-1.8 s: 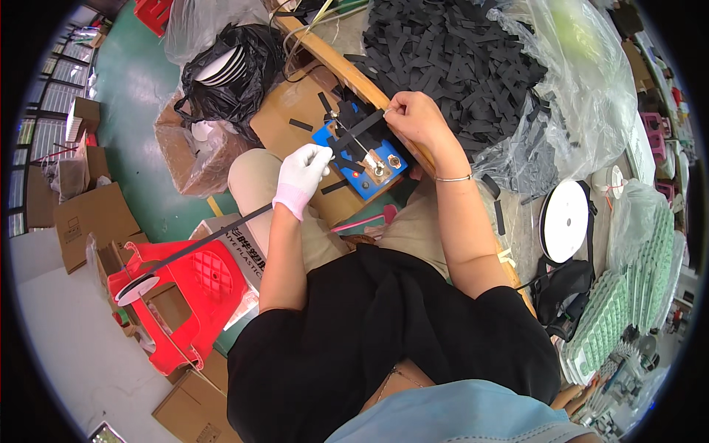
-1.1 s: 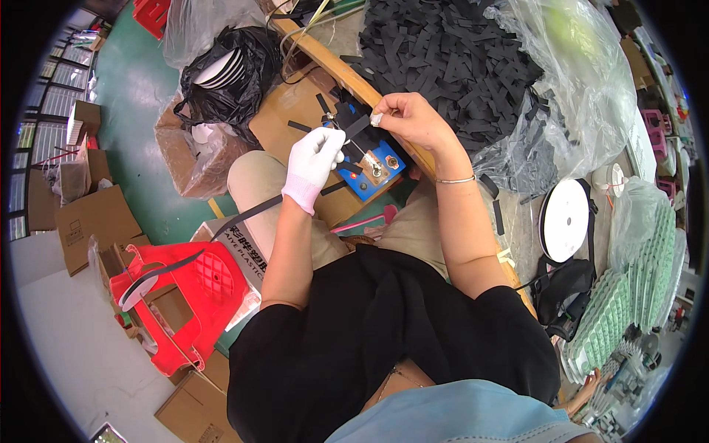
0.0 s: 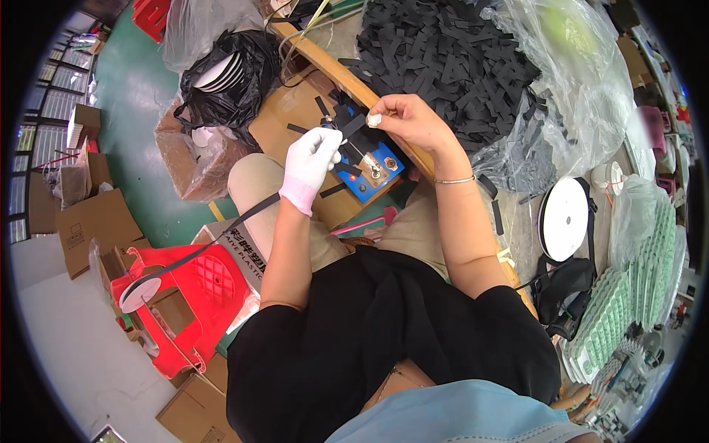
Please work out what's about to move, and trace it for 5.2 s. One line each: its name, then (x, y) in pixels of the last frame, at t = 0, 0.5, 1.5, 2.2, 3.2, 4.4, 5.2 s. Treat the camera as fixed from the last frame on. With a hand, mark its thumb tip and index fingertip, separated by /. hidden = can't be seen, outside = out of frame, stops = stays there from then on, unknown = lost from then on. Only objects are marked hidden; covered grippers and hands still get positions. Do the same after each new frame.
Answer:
long black ribbon: (343, 133) (331, 149) (340, 136) (337, 145) (349, 134) (351, 132) (328, 148)
left hand: (338, 135)/(341, 143) (323, 155)/(324, 165) (333, 138)/(338, 148) (329, 150)/(332, 159) (342, 138)/(346, 147) (343, 135)/(345, 145) (319, 150)/(323, 161)
right hand: (370, 120)/(371, 122) (386, 116)/(391, 117) (409, 84)/(424, 68) (385, 118)/(389, 117) (377, 123)/(374, 123) (374, 122)/(373, 123) (375, 119)/(380, 117)

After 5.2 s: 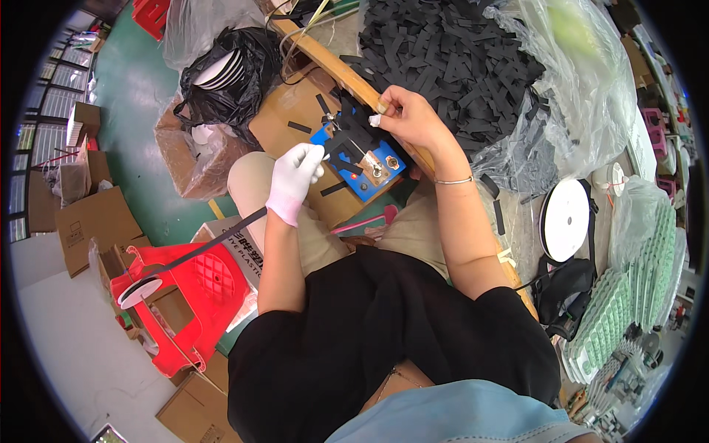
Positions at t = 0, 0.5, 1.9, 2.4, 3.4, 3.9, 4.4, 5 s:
long black ribbon: (329, 146) (345, 137) (335, 145) (328, 148) (334, 148) (339, 133) (345, 133) (332, 147)
left hand: (320, 149)/(324, 160) (338, 140)/(339, 149) (328, 151)/(329, 162) (318, 150)/(324, 161) (324, 156)/(324, 166) (330, 134)/(334, 146) (336, 134)/(340, 145) (322, 153)/(325, 165)

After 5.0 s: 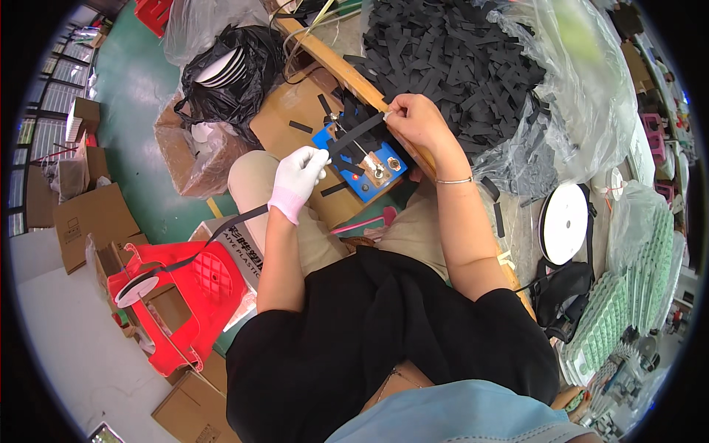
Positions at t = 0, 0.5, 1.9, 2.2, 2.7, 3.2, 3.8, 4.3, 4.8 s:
long black ribbon: (333, 147) (332, 137) (329, 144) (347, 133) (340, 137) (303, 148) (273, 171) (286, 165) (287, 168)
white ribbon spool: (136, 289) (137, 289) (138, 287) (137, 289) (137, 289) (139, 295) (144, 302) stops
left hand: (324, 153)/(326, 165) (321, 142)/(327, 153) (318, 147)/(324, 157) (340, 136)/(343, 146) (330, 140)/(336, 149) (289, 157)/(299, 158) (261, 178)/(272, 180) (273, 174)/(283, 176) (275, 178)/(286, 179)
right hand: (391, 118)/(395, 117) (381, 110)/(383, 111) (379, 115)/(383, 116) (374, 121)/(376, 125) (392, 108)/(399, 112) (428, 77)/(446, 60) (510, 181)/(515, 175) (524, 236)/(537, 218) (481, 236)/(476, 216)

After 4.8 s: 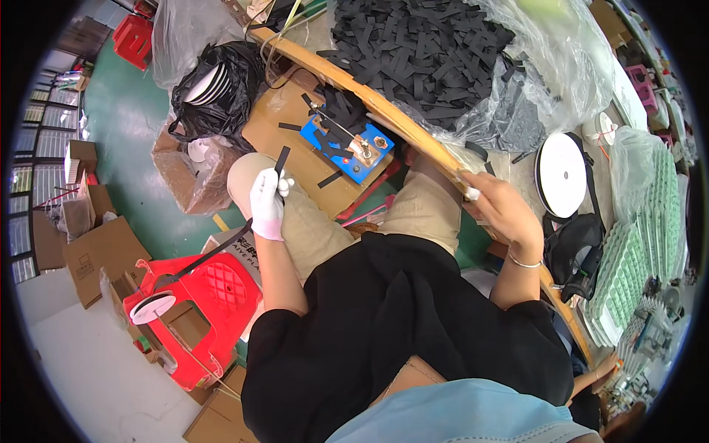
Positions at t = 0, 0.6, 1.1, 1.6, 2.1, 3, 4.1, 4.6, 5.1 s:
long black ribbon: (280, 163) (280, 168) (280, 168) (288, 162) (334, 130) (326, 135) (336, 120) (326, 136) (321, 136)
white ribbon spool: (153, 307) (147, 304) (146, 305) (147, 305) (148, 301) (147, 295) (150, 287) stops
clear plastic ruler: (419, 151) (398, 137) (386, 129) (405, 83) (424, 75) stops
left hand: (270, 173)/(281, 173) (269, 178)/(280, 176) (268, 178)/(280, 177) (278, 172)/(286, 171) (325, 137)/(331, 139) (317, 140)/(319, 146) (329, 124)/(332, 129) (319, 142)/(321, 153) (312, 138)/(319, 149)
right hand: (475, 192)/(466, 175) (433, 166)/(446, 176) (418, 153)/(424, 157) (449, 123)/(468, 130) (414, 110)/(416, 102) (374, 99)/(379, 100) (359, 104)/(358, 107) (371, 103)/(375, 102) (367, 100)/(372, 93)

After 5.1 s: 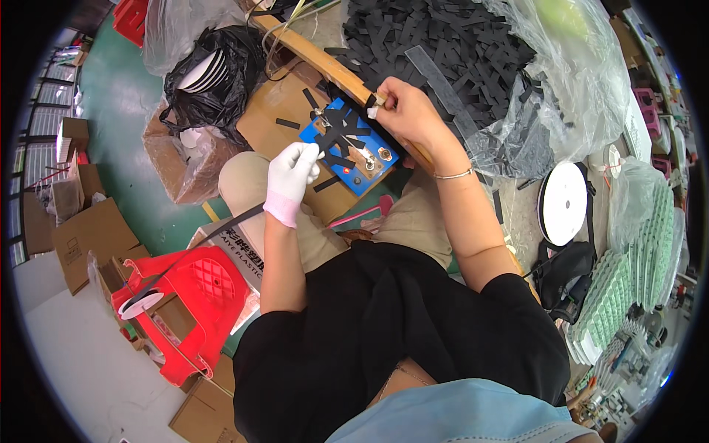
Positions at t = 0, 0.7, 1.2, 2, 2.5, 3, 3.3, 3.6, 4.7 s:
long black ribbon: (323, 144) (343, 128) (330, 142) (349, 126) (332, 142) (340, 129) (341, 133) (327, 144) (330, 142)
left hand: (314, 146)/(320, 158) (335, 133)/(339, 142) (322, 147)/(323, 160) (341, 130)/(345, 142) (323, 148)/(323, 159) (332, 130)/(335, 140) (333, 137)/(334, 149) (318, 150)/(319, 162) (321, 147)/(322, 158)
right hand: (377, 109)/(382, 102) (365, 119)/(366, 117) (383, 112)/(386, 110) (369, 116)/(370, 119) (381, 110)/(387, 109) (365, 115)/(366, 115) (376, 110)/(377, 110) (381, 111)/(384, 108) (381, 111)/(385, 107)

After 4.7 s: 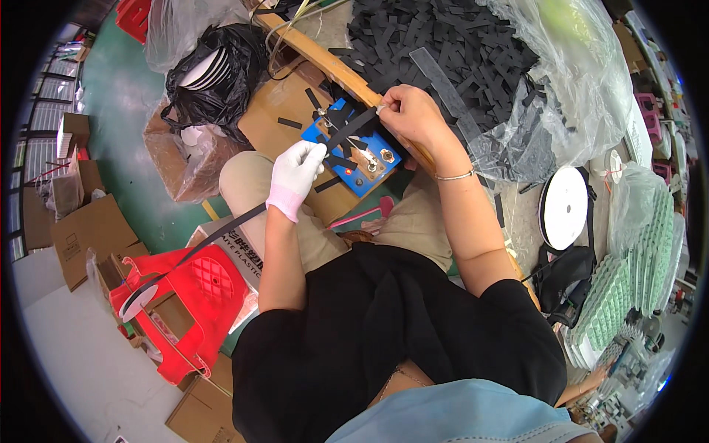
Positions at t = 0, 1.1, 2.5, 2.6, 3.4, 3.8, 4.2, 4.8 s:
long black ribbon: (331, 143) (332, 143) (336, 140) (332, 145) (342, 131) (343, 130) (335, 141) (328, 144)
left hand: (322, 147)/(323, 159) (323, 148)/(324, 157) (327, 148)/(327, 158) (323, 150)/(323, 162) (335, 135)/(337, 147) (335, 136)/(335, 149) (327, 147)/(327, 158) (320, 148)/(321, 159)
right hand: (384, 112)/(388, 109) (385, 113)/(387, 110) (383, 112)/(386, 112) (383, 113)/(386, 112) (373, 109)/(380, 101) (367, 117)/(370, 109) (381, 112)/(385, 109) (378, 113)/(385, 105)

